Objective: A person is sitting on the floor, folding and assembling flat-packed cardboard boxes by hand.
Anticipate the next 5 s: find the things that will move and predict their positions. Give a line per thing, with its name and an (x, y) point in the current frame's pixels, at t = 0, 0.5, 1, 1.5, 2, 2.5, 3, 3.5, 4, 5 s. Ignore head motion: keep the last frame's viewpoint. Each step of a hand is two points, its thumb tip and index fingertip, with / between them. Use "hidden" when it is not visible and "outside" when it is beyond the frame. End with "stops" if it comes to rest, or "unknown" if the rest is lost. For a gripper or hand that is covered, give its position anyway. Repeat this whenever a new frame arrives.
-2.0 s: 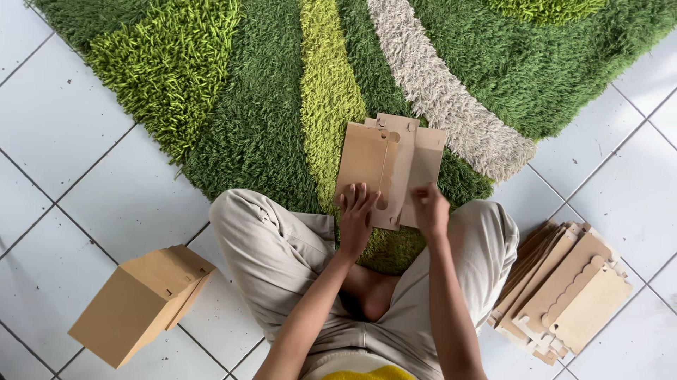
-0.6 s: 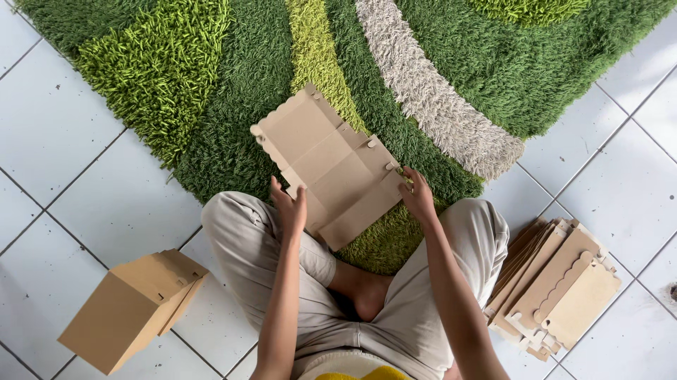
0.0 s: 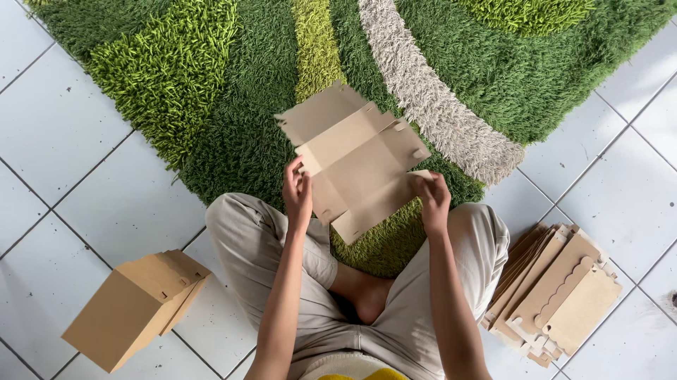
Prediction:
brown cardboard box blank with scalloped lid: (353, 160) (368, 151) (366, 151) (368, 151) (366, 150) (367, 150) (367, 150) (367, 150) (369, 155) (367, 159)
left hand: (307, 173)/(301, 157) (322, 155)/(311, 132) (315, 195)/(296, 181) (326, 186)/(327, 181) (328, 190)/(324, 177) (325, 197)/(328, 172) (328, 194)/(326, 174) (332, 193)/(325, 174) (325, 192)/(324, 170) (325, 188)/(322, 182)
right hand: (422, 179)/(419, 175) (402, 207)/(407, 197) (414, 197)/(412, 191) (413, 196)/(423, 182) (407, 202)/(417, 174) (400, 201)/(407, 175) (394, 206)/(402, 177) (389, 204)/(389, 192) (401, 199)/(398, 187) (398, 202)/(397, 198)

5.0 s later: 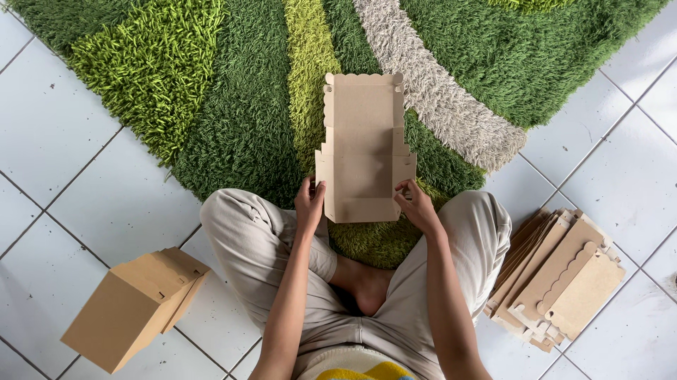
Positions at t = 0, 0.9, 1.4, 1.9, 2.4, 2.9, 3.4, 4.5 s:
left hand: (321, 181)/(318, 174) (328, 190)/(334, 176) (328, 212)/(332, 168) (326, 198)/(324, 166) (319, 188)/(315, 181) (320, 184)/(312, 172) (339, 199)/(323, 177) (334, 207)/(328, 193)
right hand: (397, 192)/(396, 188) (405, 191)/(402, 181) (401, 206)/(403, 171) (394, 212)/(397, 174) (383, 223)/(388, 180) (384, 204)/(390, 181) (401, 182)/(409, 178) (391, 206)/(393, 182)

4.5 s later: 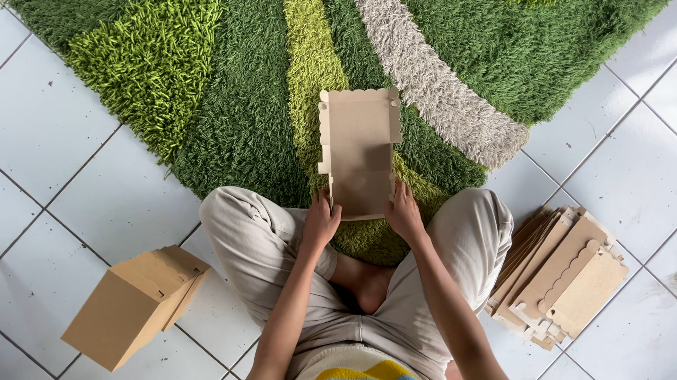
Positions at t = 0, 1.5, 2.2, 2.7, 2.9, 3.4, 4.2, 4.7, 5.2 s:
brown cardboard box blank with scalloped lid: (360, 154) (358, 157) (366, 183) (361, 175) (363, 177) (360, 181) stops
left hand: (334, 205)/(328, 190) (339, 187)/(335, 168) (335, 178)/(325, 168) (328, 177)/(329, 170) (327, 179)/(329, 173) (327, 176)/(321, 169) (341, 175)/(338, 164) (346, 176)/(340, 160) (338, 192)/(313, 170)
right hand: (392, 204)/(394, 180) (376, 181)/(380, 174) (393, 186)/(395, 180) (391, 178)/(386, 177) (392, 184)/(389, 194) (396, 175)/(408, 164) (380, 175)/(381, 162) (380, 171)/(381, 159) (390, 196)/(405, 174)

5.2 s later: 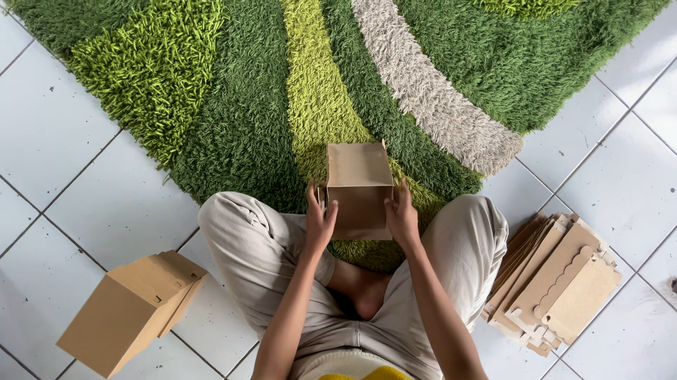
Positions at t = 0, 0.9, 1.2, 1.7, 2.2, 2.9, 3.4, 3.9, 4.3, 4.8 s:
brown cardboard box blank with scalloped lid: (359, 189) (358, 189) (358, 188) (353, 160) (353, 160) (360, 154) stops
left hand: (336, 198)/(311, 176) (327, 199)/(327, 192) (326, 202)/(326, 192) (324, 194)/(314, 182) (321, 207)/(319, 197) (330, 206)/(326, 200) (334, 209)/(339, 211) stops
right hand: (388, 203)/(402, 181) (390, 199)/(392, 185) (390, 199)/(392, 185) (392, 181)/(407, 162) (331, 226)/(339, 219) (343, 212)/(346, 210) (348, 206)/(346, 209) stops

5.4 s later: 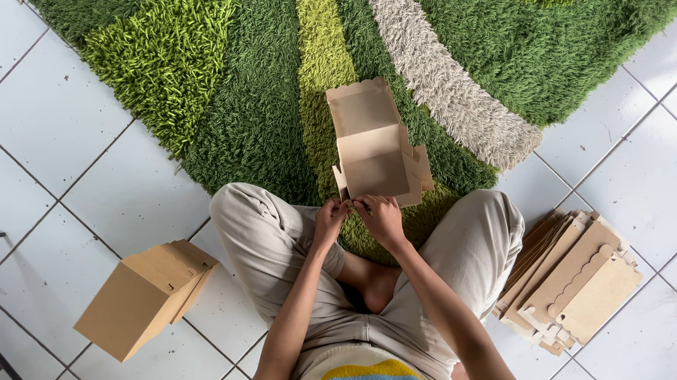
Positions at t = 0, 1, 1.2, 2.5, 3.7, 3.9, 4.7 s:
brown cardboard box blank with scalloped lid: (371, 142) (372, 143) (372, 143) (382, 165) (382, 166) (381, 164) (370, 157)
left hand: (346, 202)/(348, 200) (350, 203)/(352, 205) (351, 203)/(354, 205) (350, 206)/(347, 214) (350, 213)/(348, 213) (342, 207)/(341, 210) (398, 217)/(394, 204)
right hand: (356, 201)/(356, 202) (357, 203)/(359, 202) (358, 204)/(359, 202) (357, 219)/(351, 216) (361, 214)/(354, 210) (386, 193)/(380, 187) (405, 213)/(406, 218)

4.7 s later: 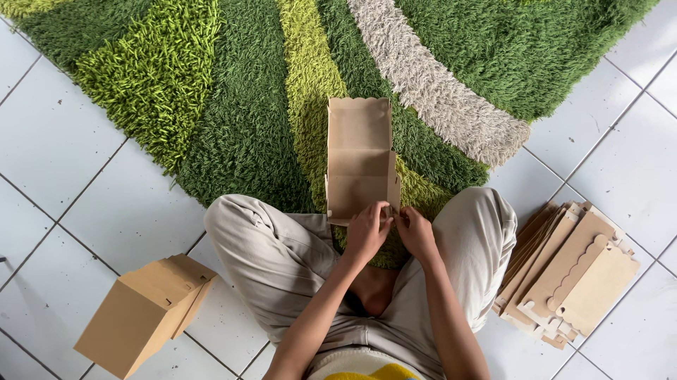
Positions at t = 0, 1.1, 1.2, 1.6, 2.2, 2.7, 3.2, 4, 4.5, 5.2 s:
left hand: (391, 219)/(386, 206) (381, 200)/(378, 211) (382, 200)/(377, 211) (382, 205)/(377, 214) (383, 214)/(378, 215) (382, 215)/(373, 208) (386, 219)/(374, 207) (384, 217)/(375, 210) (386, 219)/(382, 219) (346, 201)/(354, 193)
right hand: (398, 214)/(399, 219) (396, 207)/(396, 206) (395, 208)/(395, 206) (391, 212)/(392, 212) (392, 210)/(394, 221) stops

